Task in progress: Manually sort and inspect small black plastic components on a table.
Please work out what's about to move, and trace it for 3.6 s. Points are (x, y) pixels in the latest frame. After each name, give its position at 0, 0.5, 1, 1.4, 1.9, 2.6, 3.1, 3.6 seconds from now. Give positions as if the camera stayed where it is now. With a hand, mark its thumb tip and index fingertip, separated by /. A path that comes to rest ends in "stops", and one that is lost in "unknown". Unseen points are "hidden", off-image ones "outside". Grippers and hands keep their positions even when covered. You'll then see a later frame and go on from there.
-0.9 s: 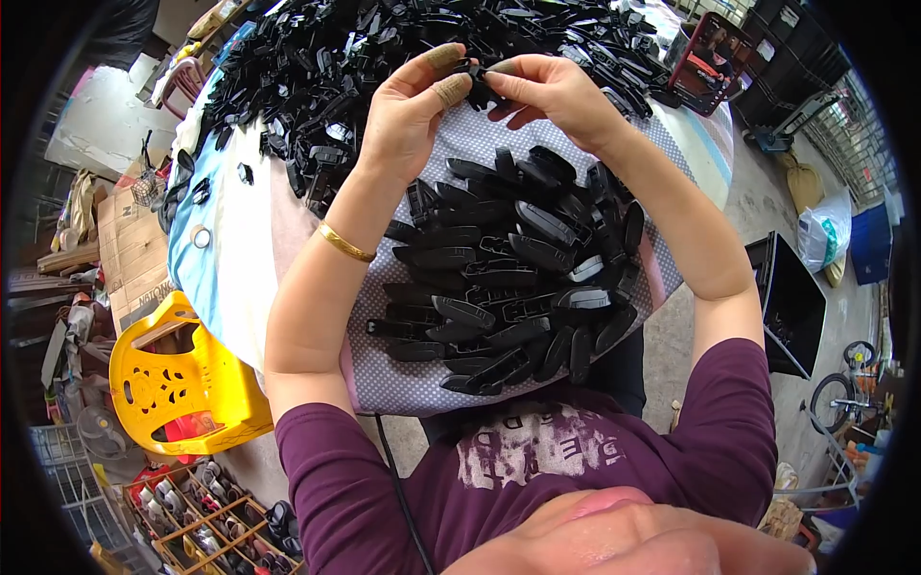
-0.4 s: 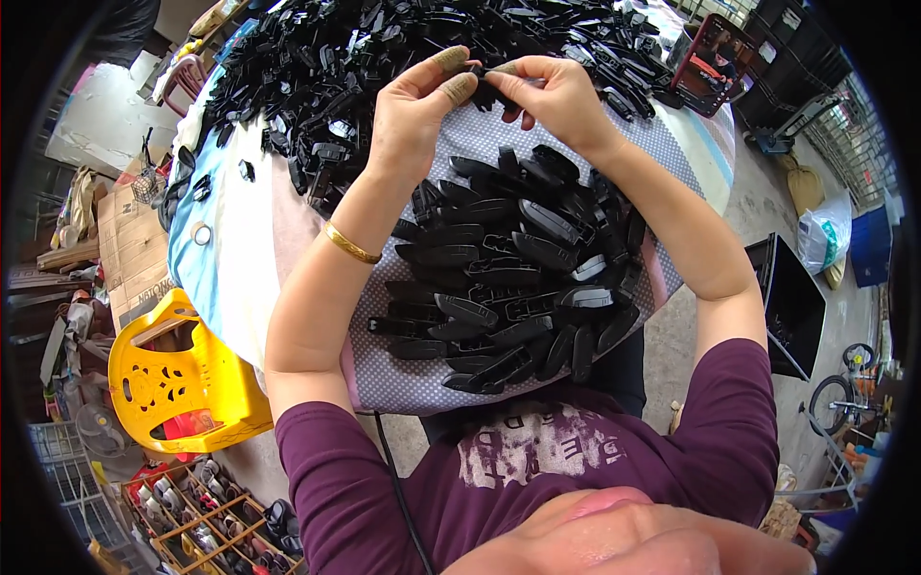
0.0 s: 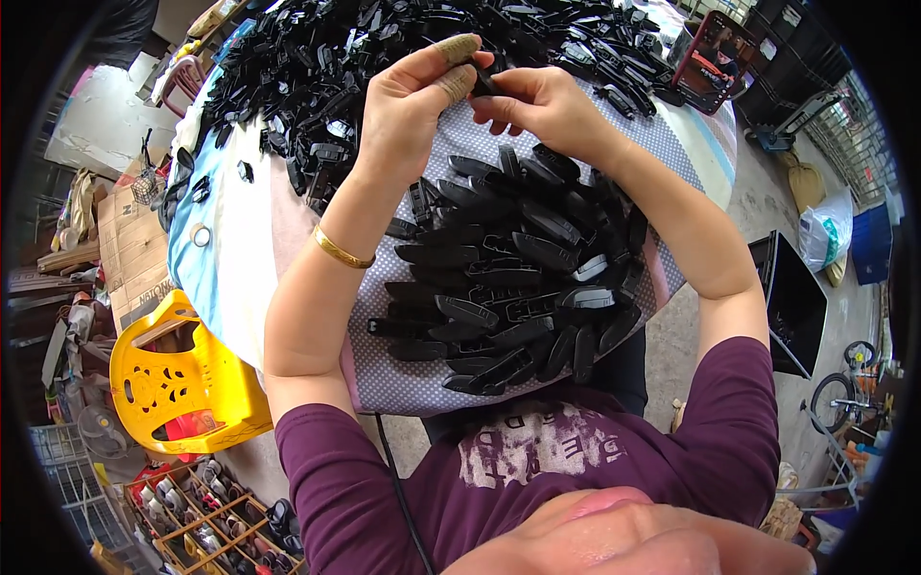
black plastic component: hidden hidden (508, 51) (532, 50) (502, 74) (489, 67) (484, 71) (484, 74)
small black plastic clip: hidden hidden hidden hidden (472, 89) (470, 67) stops
left hand: (464, 72)/(472, 42) (508, 136)/(514, 79) (447, 107)/(440, 87) (432, 101)/(449, 82) (466, 90)/(460, 64) (467, 78)/(476, 55) (474, 86)/(471, 63) (472, 70)/(476, 50)
right hand: (473, 115)/(476, 114) (547, 19)/(538, 21) (508, 56)/(511, 52) (507, 66)/(503, 46) (489, 84)/(480, 56) (492, 85)/(485, 53) (500, 86)/(490, 59) (483, 98)/(486, 69)

